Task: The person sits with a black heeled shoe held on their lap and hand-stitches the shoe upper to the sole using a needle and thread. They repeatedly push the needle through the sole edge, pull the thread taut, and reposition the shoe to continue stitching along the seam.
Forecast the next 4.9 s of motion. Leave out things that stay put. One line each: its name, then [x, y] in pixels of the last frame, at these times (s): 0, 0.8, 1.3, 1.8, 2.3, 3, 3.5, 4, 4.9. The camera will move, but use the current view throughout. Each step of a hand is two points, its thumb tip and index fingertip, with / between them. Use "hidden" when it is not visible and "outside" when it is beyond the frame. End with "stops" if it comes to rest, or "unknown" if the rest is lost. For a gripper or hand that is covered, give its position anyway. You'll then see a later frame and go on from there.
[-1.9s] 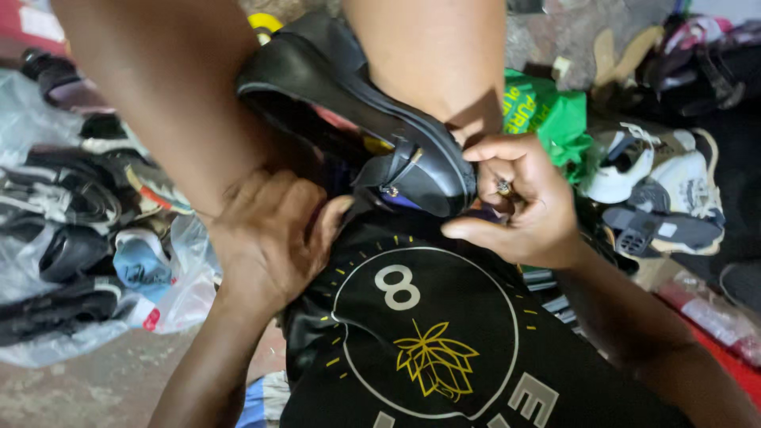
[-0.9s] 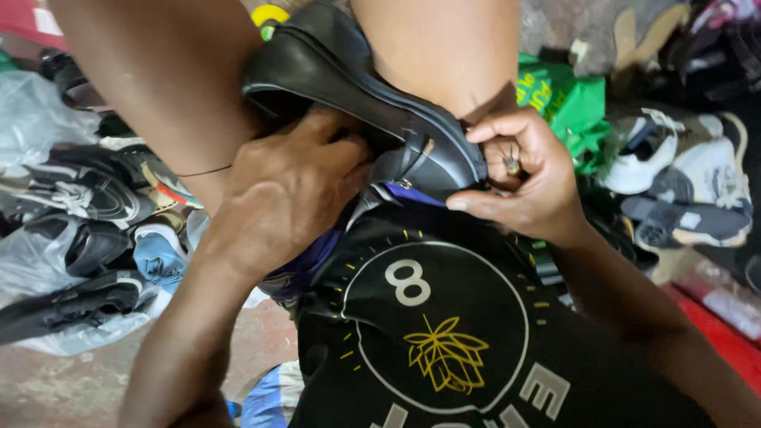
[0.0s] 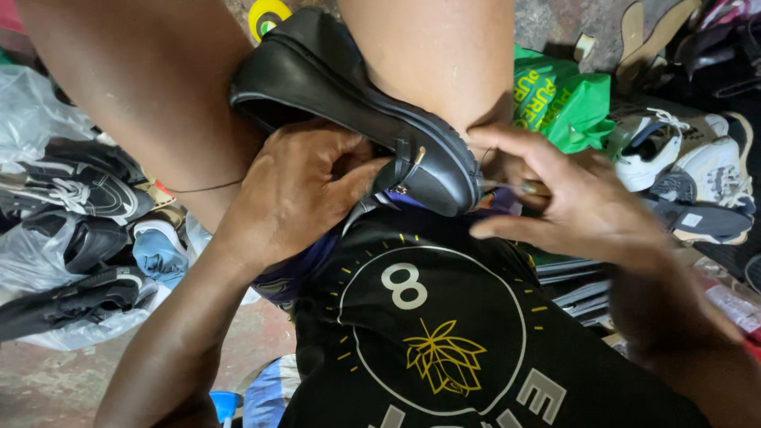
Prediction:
black heeled shoe: [353, 111] [354, 113] [341, 93] [358, 111] [352, 107] [348, 102] [340, 98] [362, 109] [351, 110]
wooden-handled stitching awl: [526, 187] [550, 188] [465, 156] [589, 119] [490, 199] [484, 184] [503, 170] [523, 156] [513, 161]
black sewing thread: [204, 188] [215, 192] [214, 199] [226, 194] [228, 188] [228, 188] [228, 188] [234, 242] [206, 208]
left hand: [389, 164]/[361, 168] [385, 177]/[388, 157] [387, 175]/[378, 166] [433, 186]/[418, 162] [409, 190]/[408, 174] [429, 202]/[410, 150] [435, 192]/[419, 145] [201, 186]/[191, 204] [345, 147]/[343, 143]
right hand: [478, 233]/[477, 137] [573, 152]/[545, 165] [414, 142]/[444, 160] [607, 71]/[556, 87] [498, 198]/[476, 177] [520, 190]/[480, 167] [468, 167]/[470, 171] [493, 166]/[492, 158] [493, 175]/[491, 163]

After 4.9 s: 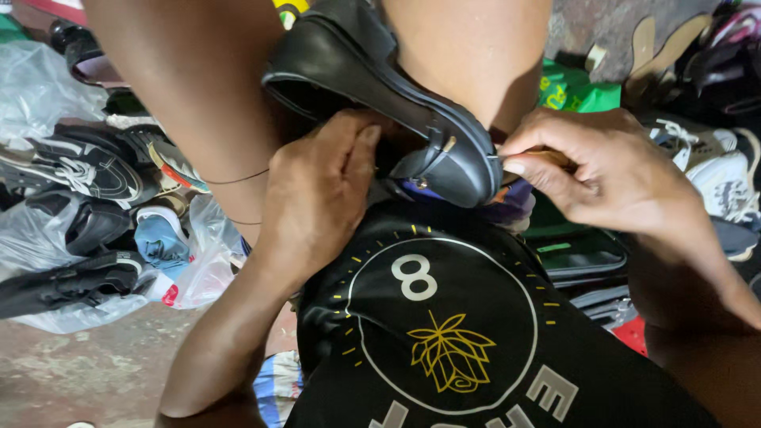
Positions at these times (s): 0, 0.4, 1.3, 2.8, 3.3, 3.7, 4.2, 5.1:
black heeled shoe: [380, 95] [380, 95] [375, 97] [350, 81] [341, 78] [349, 88] [336, 89] [374, 94]
wooden-handled stitching awl: [535, 157] [497, 170] hidden [502, 144] hidden hidden hidden [486, 144]
black sewing thread: [235, 180] [244, 177] [236, 173] [226, 176] [237, 146] [231, 166] [224, 172] [266, 148]
left hand: [375, 128]/[373, 125] [412, 149]/[422, 144] [404, 157]/[388, 159] [443, 152]/[448, 83] [485, 190]/[477, 66] [485, 203]/[476, 73] [475, 195]/[482, 96] [90, 187]/[83, 202]
right hand: [514, 170]/[513, 158] [508, 180]/[505, 167] [510, 168]/[503, 143] [473, 164]/[470, 141] [435, 152]/[425, 131] [540, 99]/[540, 61] [500, 156]/[486, 129] [433, 174]/[446, 114]

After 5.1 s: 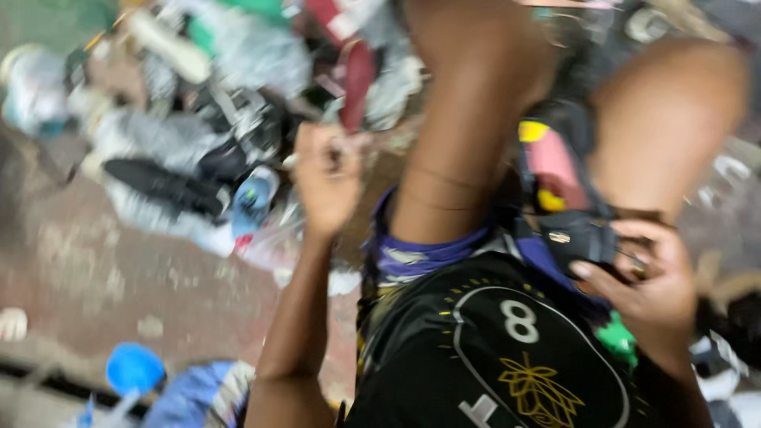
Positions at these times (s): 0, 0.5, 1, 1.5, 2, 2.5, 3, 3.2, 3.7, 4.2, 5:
black heeled shoe: [561, 190] [570, 196] [569, 191] [572, 184] [571, 163] [583, 180] [566, 215] [563, 223] [561, 218] [552, 206] [548, 216]
wooden-handled stitching awl: [637, 264] [651, 274] [667, 286] [688, 302] [614, 247] [686, 271] [643, 327] [613, 330] [600, 313] [594, 292] [627, 308]
black sewing thread: [446, 184] [435, 179] [419, 178] [428, 182] [423, 179] [452, 185] [459, 194] [459, 194] [459, 194] [459, 194] [454, 202]
left hand: [355, 139]/[343, 145] [525, 205]/[507, 189] [541, 194]/[519, 196] [554, 222]/[546, 203] [562, 210]/[533, 205] [619, 253]/[591, 227] [565, 288]/[570, 279] [562, 294]/[573, 287] [570, 294]/[578, 282] [562, 297]/[568, 248] [435, 190]/[429, 200]
right hand: [575, 267]/[613, 229] [582, 267]/[622, 226] [596, 291]/[657, 230] [706, 284]/[693, 289] [588, 231]/[601, 247] [718, 246]/[659, 251] [648, 335]/[641, 309] [624, 345]/[613, 313] [623, 350]/[607, 310] [608, 309]/[601, 291] [606, 306]/[607, 297]

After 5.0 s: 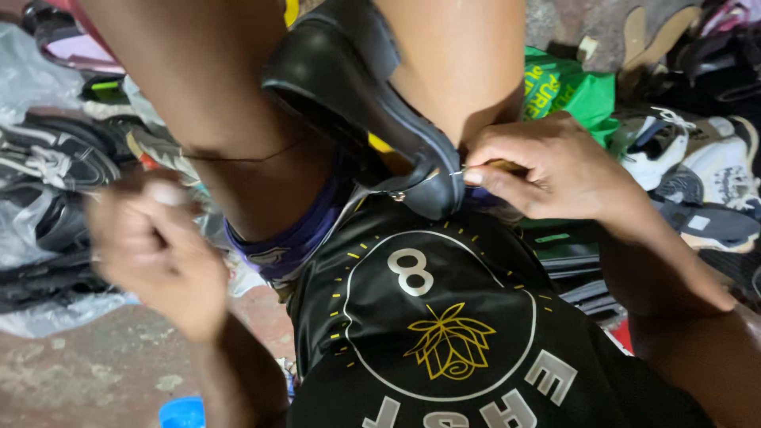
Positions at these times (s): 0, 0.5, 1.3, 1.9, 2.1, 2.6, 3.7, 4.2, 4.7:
black heeled shoe: [366, 107] [370, 112] [358, 103] [351, 108] [356, 106] [358, 102] [348, 91] stops
wooden-handled stitching awl: [497, 168] [503, 174] [461, 179] [459, 180] [459, 181] [486, 159] [512, 183] [507, 191] [499, 189]
black sewing thread: [244, 158] [218, 156] [238, 159] [237, 165] [236, 162] [238, 163] [258, 161] stops
left hand: [163, 178]/[183, 187] [327, 202]/[310, 195] [388, 168]/[399, 159] [378, 187]/[385, 185] [396, 178]/[399, 177] [394, 168]/[398, 160] [452, 155]/[455, 121] [482, 218]/[494, 94] [491, 217]/[478, 83]
right hand: [476, 177]/[473, 167] [475, 183]/[475, 173] [476, 194]/[468, 174] [463, 188]/[460, 169] [482, 195]/[474, 180] [479, 176]/[514, 150] [473, 215]/[476, 169] [477, 198]/[474, 183] [641, 67]/[626, 36]

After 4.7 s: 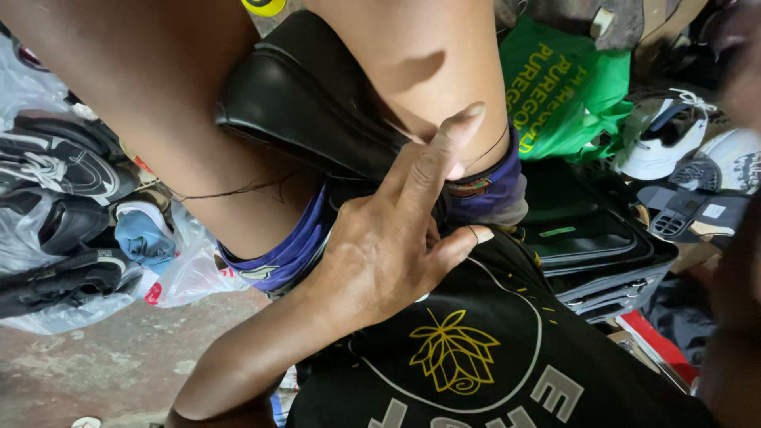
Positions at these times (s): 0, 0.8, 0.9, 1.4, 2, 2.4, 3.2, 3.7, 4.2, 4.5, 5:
black heeled shoe: [323, 113] [340, 119] [340, 118] [340, 115] [337, 112] [339, 117] [338, 113] [338, 113] [320, 85] [329, 99] [342, 127]
wooden-handled stitching awl: [494, 206] [480, 203] [474, 198] [475, 192] [477, 191] [481, 186] [482, 184] [464, 161] [442, 133] [427, 114] [499, 175]
black sewing thread: [235, 190] [211, 185] [209, 183] [243, 197] [196, 202] [205, 205] [218, 214] [208, 214] [204, 217] [206, 215] [223, 216]
left hand: [483, 242]/[464, 107] [324, 214]/[290, 229] [299, 217]/[263, 250] [168, 209]/[141, 201] [352, 193]/[338, 174] [360, 187]/[371, 171] [362, 179]/[313, 207] [378, 196]/[363, 182] [371, 189]/[360, 172] [384, 199]/[367, 175] [400, 200]/[380, 198]
right hand: [655, 67]/[639, 31] [429, 242]/[442, 164] [417, 232]/[433, 162] [423, 226]/[437, 161] [426, 227]/[437, 158] [431, 226]/[438, 156] [465, 204]/[478, 183] [471, 174]/[471, 181] [388, 133]/[425, 160] [418, 137]/[441, 162] [525, 183]/[505, 161]

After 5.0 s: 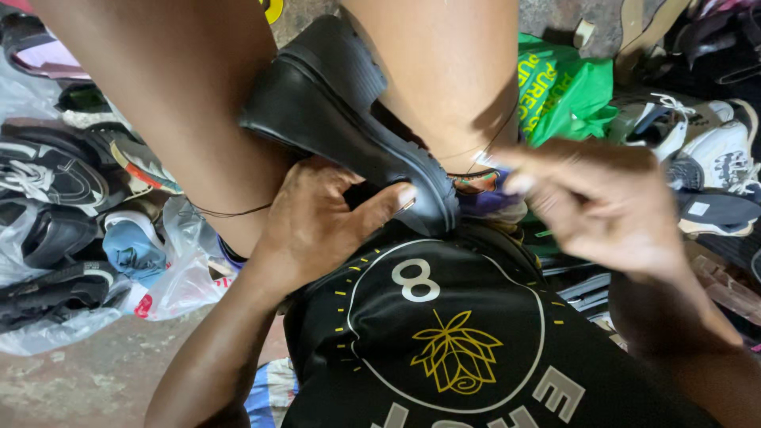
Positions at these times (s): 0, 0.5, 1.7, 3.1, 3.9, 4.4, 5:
black heeled shoe: [351, 122] [346, 126] [343, 107] [357, 118] [365, 127] [363, 127] [357, 121]
wooden-handled stitching awl: [502, 169] [464, 185] [463, 175] [503, 162] [481, 154] [474, 173] [457, 177]
black sewing thread: [232, 212] [232, 212] [232, 212] [179, 187] [207, 178] [217, 186] [230, 194]
left hand: [408, 192]/[387, 193] [403, 199]/[390, 197] [412, 213]/[385, 170] [289, 198]/[270, 187] [316, 152]/[337, 168] [387, 175]/[388, 171] [392, 176]/[393, 173]
right hand: [528, 176]/[507, 155] [489, 211]/[464, 188] [453, 173]/[467, 170] [487, 175]/[474, 162] [476, 160]/[461, 153] [475, 181]/[468, 166] [468, 192]/[469, 174]

